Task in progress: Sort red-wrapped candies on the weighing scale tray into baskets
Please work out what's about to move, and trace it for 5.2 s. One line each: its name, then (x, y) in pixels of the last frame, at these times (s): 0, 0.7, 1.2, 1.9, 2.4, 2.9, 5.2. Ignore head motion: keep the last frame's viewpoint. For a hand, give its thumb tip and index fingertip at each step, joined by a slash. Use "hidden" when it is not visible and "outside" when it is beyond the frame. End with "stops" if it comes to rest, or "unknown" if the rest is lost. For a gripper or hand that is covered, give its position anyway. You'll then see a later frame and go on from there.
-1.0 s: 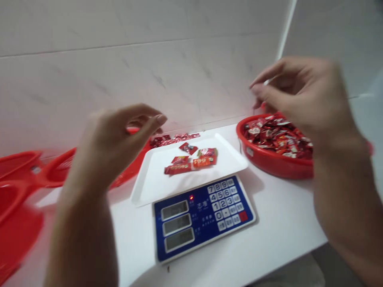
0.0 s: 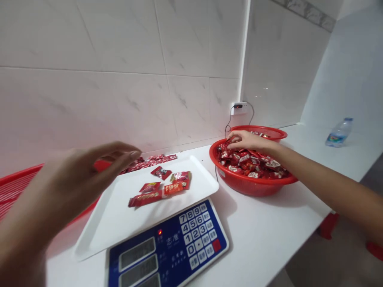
small pile of red-wrapped candies: (162, 187) (162, 187) (162, 187) (162, 187) (169, 185) (171, 179) hidden
dark red candy with gold lettering: (227, 144) (159, 204) (159, 204) (159, 204) (165, 194) (166, 185) hidden
left hand: (132, 154)/(136, 158) (119, 153)/(125, 155) (127, 154)/(131, 157) (144, 157)/(146, 160) (177, 208)/(168, 161) (181, 185)/(178, 172) (111, 148)/(108, 150)
right hand: (226, 148)/(225, 144) (172, 150)/(165, 126) (198, 130)/(196, 114) (188, 141)/(186, 132) (177, 192)/(177, 190) (185, 179)/(173, 166) (173, 146)/(176, 144)

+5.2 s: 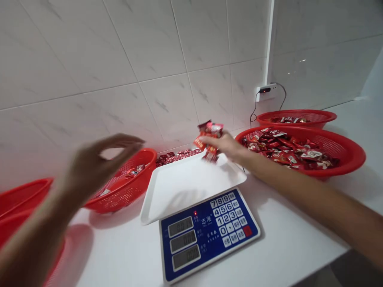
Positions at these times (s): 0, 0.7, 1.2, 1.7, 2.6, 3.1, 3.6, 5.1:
bunch of red-wrapped candies: (209, 140) (215, 130) (201, 158) (203, 156) (204, 159) (210, 153) (198, 154) (197, 150)
small maroon candy packet: hidden (202, 125) (184, 158) (192, 177) stops
red packet with white label: (215, 129) (220, 130) (199, 151) (200, 149) (199, 152) (185, 189) stops
slim orange-red candy: (200, 143) (214, 127) (200, 159) (202, 157) (204, 159) (209, 146) (200, 145) (203, 170)
shiny dark red candy: hidden hidden hidden hidden hidden hidden (195, 159) (195, 146)
left hand: (152, 145)/(150, 146) (165, 149)/(164, 146) (185, 157)/(182, 165) (192, 152)/(187, 148) (195, 152)/(195, 151) (181, 169)/(177, 168) (197, 159)/(192, 157) (198, 156)/(196, 150)
right hand: (198, 139)/(200, 138) (198, 134)/(203, 130) (193, 167)/(193, 165) (194, 166)/(196, 164) (198, 171)/(197, 168) (199, 157)/(201, 157) (187, 154)/(182, 158) (194, 153)/(185, 141)

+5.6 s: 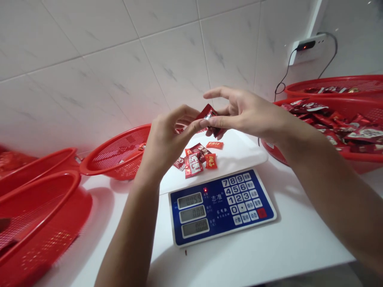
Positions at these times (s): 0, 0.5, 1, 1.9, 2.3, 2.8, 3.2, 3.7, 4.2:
bunch of red-wrapped candies: (209, 120) (194, 158) (194, 158) (194, 158) (194, 158) (194, 158) (194, 158) (198, 158) (211, 157)
shiny dark red candy: (206, 114) (186, 130) (191, 143) (191, 142) (191, 142) (191, 142) (191, 142) hidden hidden
left hand: (216, 121)/(207, 122) (186, 133)/(182, 135) (191, 139)/(189, 137) (195, 131)/(193, 132) (182, 124)/(180, 127) (179, 118)/(176, 121) (182, 119)/(180, 123) (208, 177)/(200, 136) (224, 165)/(216, 155)
right hand: (204, 122)/(198, 98) (206, 129)/(203, 111) (205, 133)/(200, 116) (205, 134)/(200, 119) (213, 146)/(209, 145) (282, 99)/(275, 94) (236, 127)/(228, 118) (209, 165)/(204, 162) (220, 157)/(214, 147)

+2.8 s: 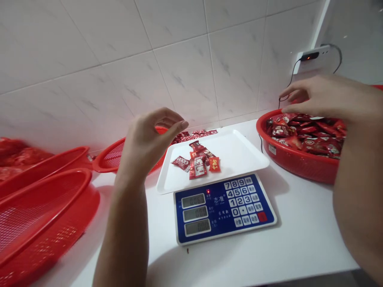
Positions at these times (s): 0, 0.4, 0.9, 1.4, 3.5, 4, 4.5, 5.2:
bunch of red-wrapped candies: (198, 161) (198, 161) (203, 161) (214, 161) hidden outside hidden hidden
left hand: (187, 124)/(185, 126) (190, 125)/(188, 128) (211, 179)/(205, 140) (227, 168)/(220, 159) unknown
right hand: (284, 108)/(277, 103) (239, 133)/(232, 124) (212, 168)/(208, 165) (223, 161)/(218, 151) unknown

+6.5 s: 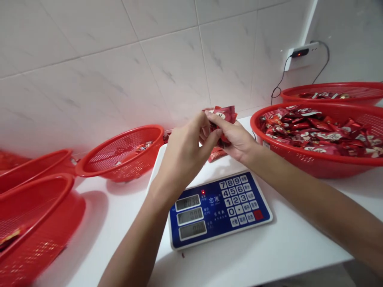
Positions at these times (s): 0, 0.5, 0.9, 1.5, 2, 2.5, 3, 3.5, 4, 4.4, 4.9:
handful of red candy packets: (221, 121) (233, 101) (216, 127) (211, 130) (221, 118) (215, 123) (213, 129) (226, 129) (242, 110) (249, 105) (253, 104)
red packet with white print: (209, 128) (198, 133) (194, 149) stops
orange candy with gold lettering: hidden hidden hidden (196, 130) (183, 129) (198, 170) stops
orange candy with gold lettering: hidden hidden hidden hidden hidden hidden (187, 131) (194, 140) (193, 128) (217, 148) (215, 151)
maroon packet with white emblem: hidden hidden hidden (206, 128) (215, 113) (206, 115) (202, 126) (212, 138) stops
left hand: (221, 131)/(213, 138) (196, 129)/(187, 127) (200, 132)/(196, 122) (203, 125)/(201, 128) (181, 127)/(181, 131) (202, 134)/(198, 123) (195, 134)/(194, 133) (191, 140)/(191, 138) (195, 132)/(195, 127) (210, 147)/(215, 145) (211, 150)/(214, 146)
right hand: (204, 111)/(206, 120) (215, 105)/(218, 98) (209, 140)/(212, 137) (199, 147)/(192, 138) (209, 126)/(214, 128) (196, 135)/(195, 128) (196, 130)/(196, 129) (214, 132)/(216, 127) (220, 99)/(216, 94) (234, 95)/(240, 103) (234, 95)/(244, 102)

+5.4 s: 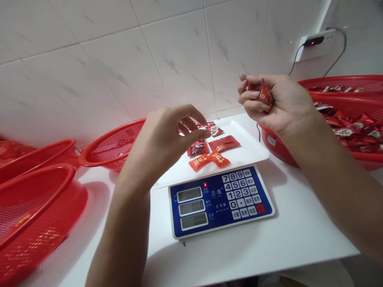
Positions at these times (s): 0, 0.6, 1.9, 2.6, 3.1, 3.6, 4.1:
small red and black candy: (198, 149) (198, 149) (202, 146) (197, 148) (198, 141) (192, 139) (199, 147)
flat red candy packet: (224, 144) (224, 144) (220, 142) (226, 141) (222, 143) (224, 132) (218, 144)
red packet with white print: (197, 143) hidden (199, 139) (198, 143) (199, 136) (195, 133) (197, 133)
orange candy with gold lettering: (199, 163) (199, 163) (202, 157) (202, 152) (199, 145) (193, 142) (204, 162)
left hand: (209, 133)/(206, 130) (210, 135)/(208, 131) (202, 159)/(197, 156) (206, 158)/(202, 146) (204, 150)/(197, 148) (199, 145)/(196, 141) (200, 137)/(203, 131)
right hand: (244, 84)/(251, 79) (244, 79)/(250, 77) (222, 155)/(224, 147) (226, 151)/(228, 147) (225, 153)/(225, 140) (223, 145)/(221, 129) (219, 154)/(213, 143)

